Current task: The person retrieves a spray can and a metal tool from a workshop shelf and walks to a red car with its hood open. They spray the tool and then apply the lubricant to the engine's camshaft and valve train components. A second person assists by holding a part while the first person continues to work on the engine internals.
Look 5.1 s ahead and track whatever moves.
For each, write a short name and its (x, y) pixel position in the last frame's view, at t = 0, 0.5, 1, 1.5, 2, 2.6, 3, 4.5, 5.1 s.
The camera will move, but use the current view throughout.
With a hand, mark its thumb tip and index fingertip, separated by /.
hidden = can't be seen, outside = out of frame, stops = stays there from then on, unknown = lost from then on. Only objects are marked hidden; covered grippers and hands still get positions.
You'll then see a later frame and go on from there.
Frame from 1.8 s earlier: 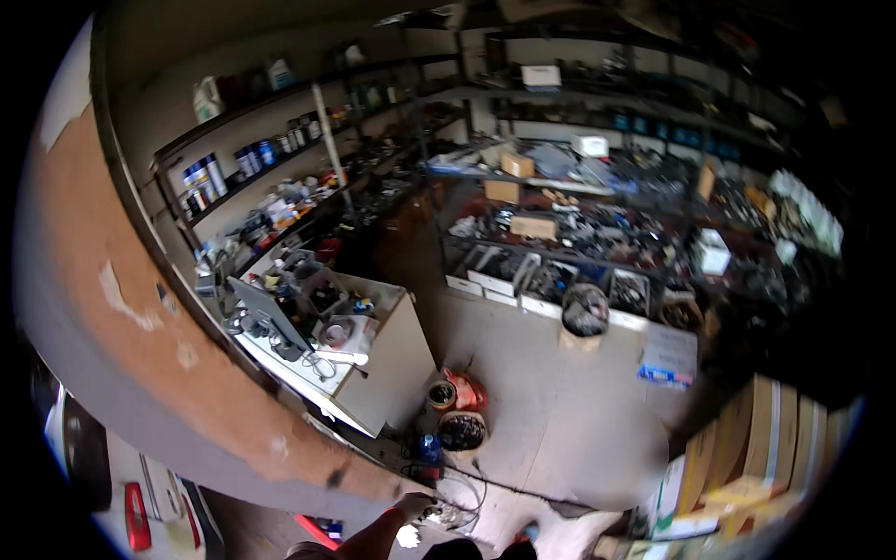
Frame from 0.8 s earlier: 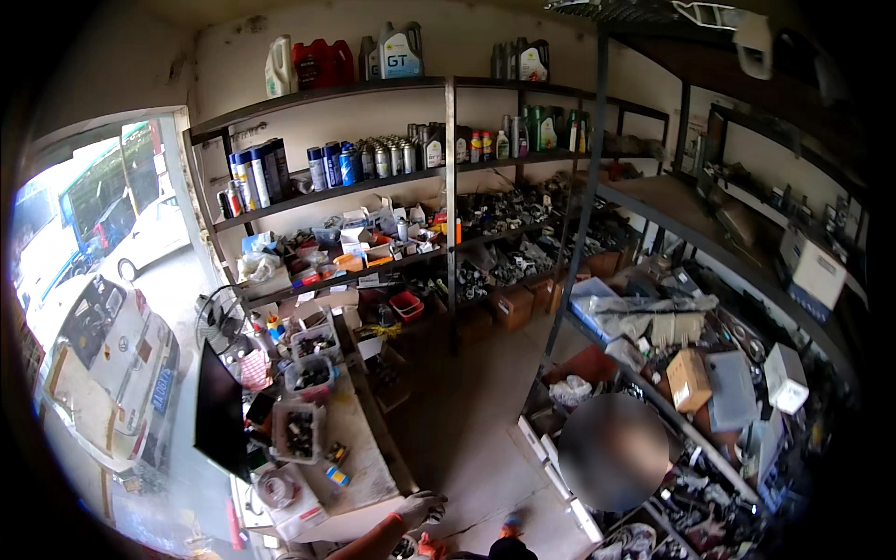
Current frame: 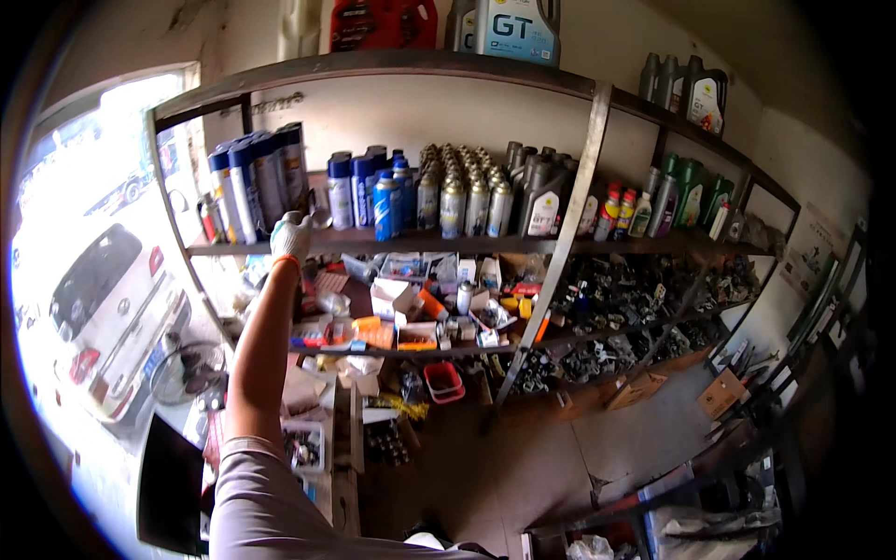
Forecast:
blue and white spray can: (319, 213) (282, 224) (298, 288) outside hidden hidden hidden hidden hidden
blue plastic cap: hidden hidden (278, 243) outside outside hidden hidden hidden hidden
left hand: (302, 217)/(292, 218) (308, 213)/(300, 222) (338, 309)/(318, 296) outside unknown
right hand: (557, 548)/(555, 546) (539, 513)/(537, 512) (524, 435)/(522, 421) (398, 556)/(373, 533) outside unknown

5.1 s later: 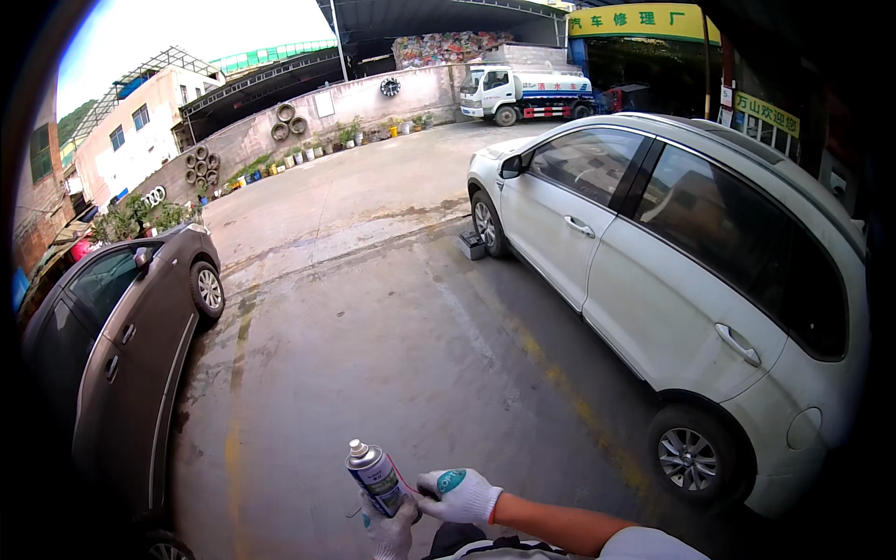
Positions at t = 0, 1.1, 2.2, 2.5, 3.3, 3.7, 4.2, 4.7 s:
blue and white spray can: (381, 483) (377, 224) (422, 164) (430, 150) (456, 123) (473, 117) (495, 111) (509, 109)
thin red spray straw: (407, 487) (427, 197) (429, 152) (441, 139) (465, 120) (481, 114) (502, 109) (514, 106)
small metal tool with thin bent tip: hidden hidden hidden hidden hidden (474, 115) (493, 110) (507, 107)
left hand: (410, 496)/(395, 481) (378, 222)/(381, 226) (423, 159)/(423, 163) (431, 148)/(432, 148) (457, 119)/(459, 125) (474, 116)/(477, 117) (497, 111)/(498, 112) (512, 108)/(512, 108)
right hand: (421, 499)/(424, 491) (425, 203)/(424, 205) (422, 153)/(422, 155) (436, 139)/(436, 140) (461, 120)/(462, 121) (479, 114)/(479, 115) (500, 110)/(501, 110) (515, 107)/(516, 104)

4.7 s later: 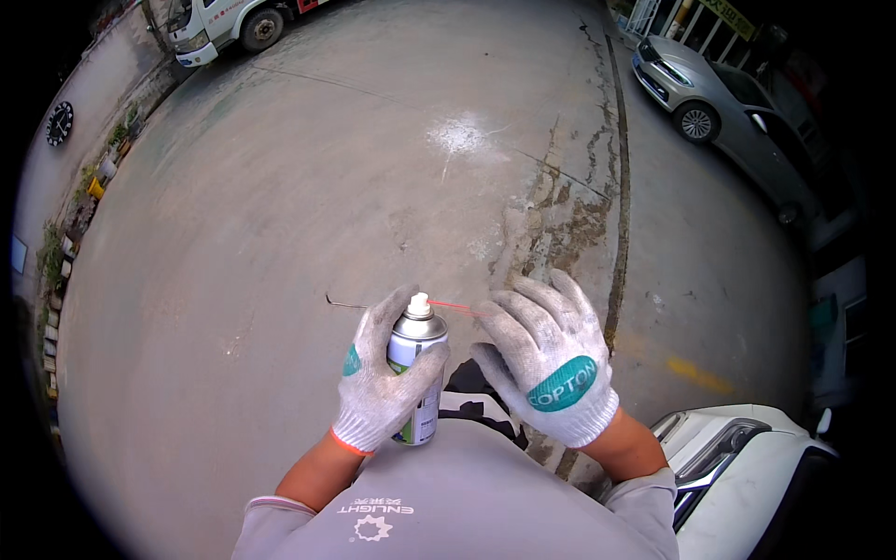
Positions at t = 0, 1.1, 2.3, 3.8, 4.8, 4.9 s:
blue and white spray can: (417, 371) (457, 23) outside outside outside outside
thin red spray straw: (455, 308) (469, 20) outside outside stops
small metal tool with thin bent tip: (349, 304) (437, 12) outside outside outside outside
left hand: (439, 351)/(407, 297) (463, 28)/(458, 15) outside outside outside outside
right hand: (492, 344)/(489, 302) (480, 19)/(478, 21) outside outside outside outside

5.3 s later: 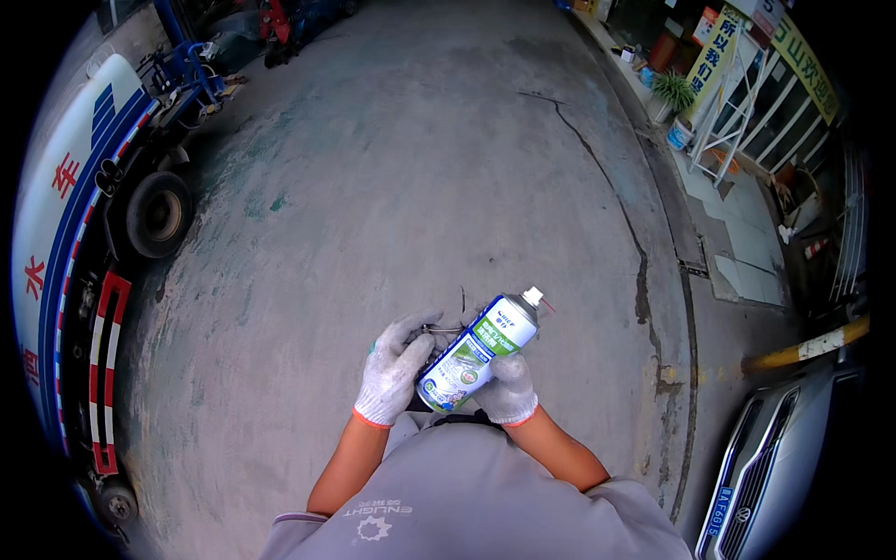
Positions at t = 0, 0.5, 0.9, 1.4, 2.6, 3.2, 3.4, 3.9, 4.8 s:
blue and white spray can: (479, 353) (470, 162) (454, 80) (458, 44) outside outside outside outside outside
thin red spray straw: (549, 305) (522, 140) (494, 65) (486, 35) hidden outside outside outside outside
small metal tool with thin bent tip: (441, 329) (447, 153) (434, 80) (447, 43) outside outside outside outside outside
left hand: (426, 339)/(432, 314) (436, 151)/(441, 152) (428, 80)/(425, 79) (442, 42)/(447, 44) outside outside outside outside outside
right hand: (494, 367)/(475, 318) (476, 163)/(472, 151) (450, 81)/(454, 76) (461, 42)/(460, 43) outside outside outside outside outside

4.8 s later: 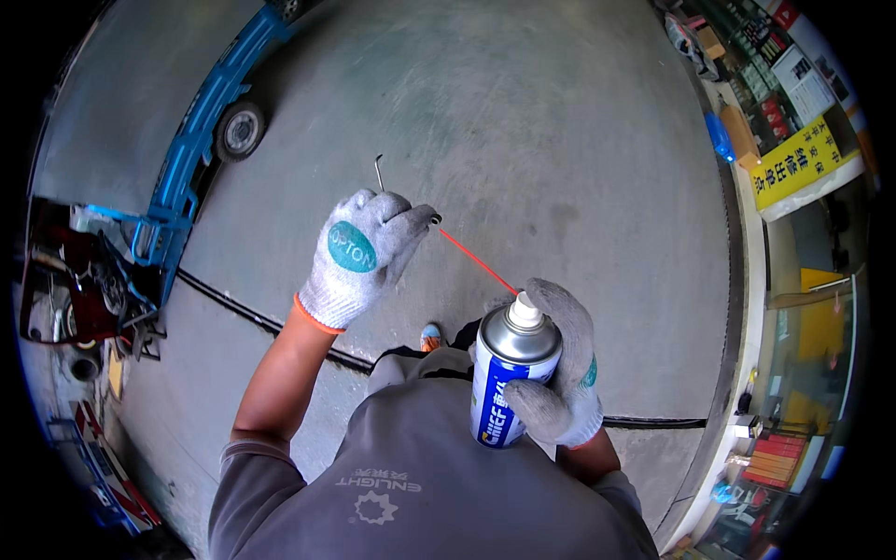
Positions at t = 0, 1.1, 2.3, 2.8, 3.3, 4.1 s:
blue and white spray can: (511, 375) (546, 104) (506, 114) (507, 114) (508, 107) (519, 105)
thin red spray straw: (477, 262) (510, 56) (476, 65) (476, 63) (477, 59) (495, 66)
small metal tool with thin bent tip: (409, 204) (457, 66) (433, 86) (431, 83) (443, 84) (456, 84)
left hand: (416, 234)/(428, 215) (464, 86)/(474, 70) (441, 103)/(448, 88) (439, 101)/(448, 85) unknown
right hand: (507, 388)/(526, 292) (535, 121)/(538, 61) (493, 115)/(501, 70) (494, 113)/(501, 69) (494, 107)/(502, 63) (513, 87)/(516, 69)

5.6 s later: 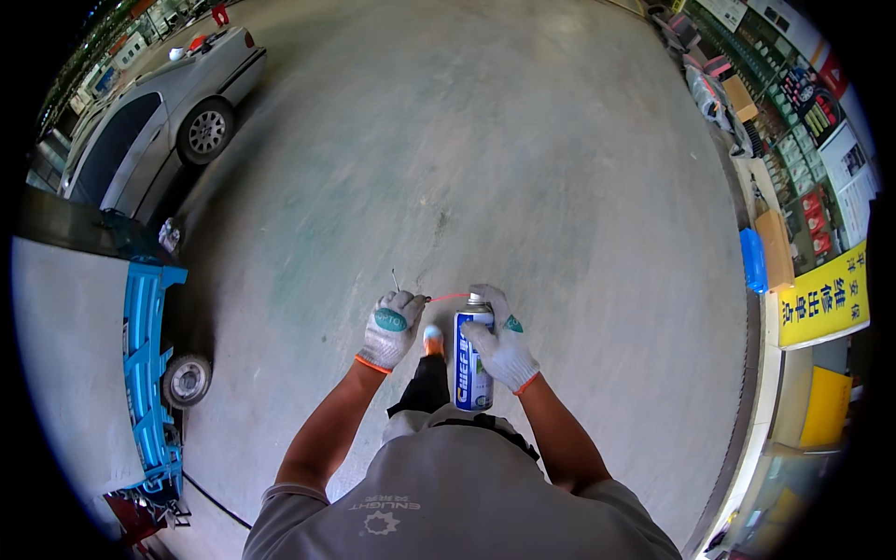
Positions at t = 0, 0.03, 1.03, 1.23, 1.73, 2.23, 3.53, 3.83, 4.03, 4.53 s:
blue and white spray can: (473, 357) (476, 345) (521, 82) (517, 61) (506, 24) (499, 2) outside outside outside outside
thin red spray straw: (448, 297) (451, 285) (504, 61) (501, 45) (496, 15) outside outside outside outside outside
small metal tool with thin bent tip: (412, 294) (415, 284) (477, 80) (477, 61) (477, 29) (473, 7) outside outside outside outside
left hand: (421, 310)/(423, 301) (425, 301)/(427, 293) (482, 88)/(484, 83) (483, 68)/(484, 64) (480, 33)/(482, 32) (477, 9)/(478, 8) outside outside outside outside
right hand: (469, 324)/(477, 287) (472, 314)/(480, 277) (517, 70)/(518, 63) (514, 52)/(514, 47) (504, 18)/(506, 16) outside outside outside outside outside

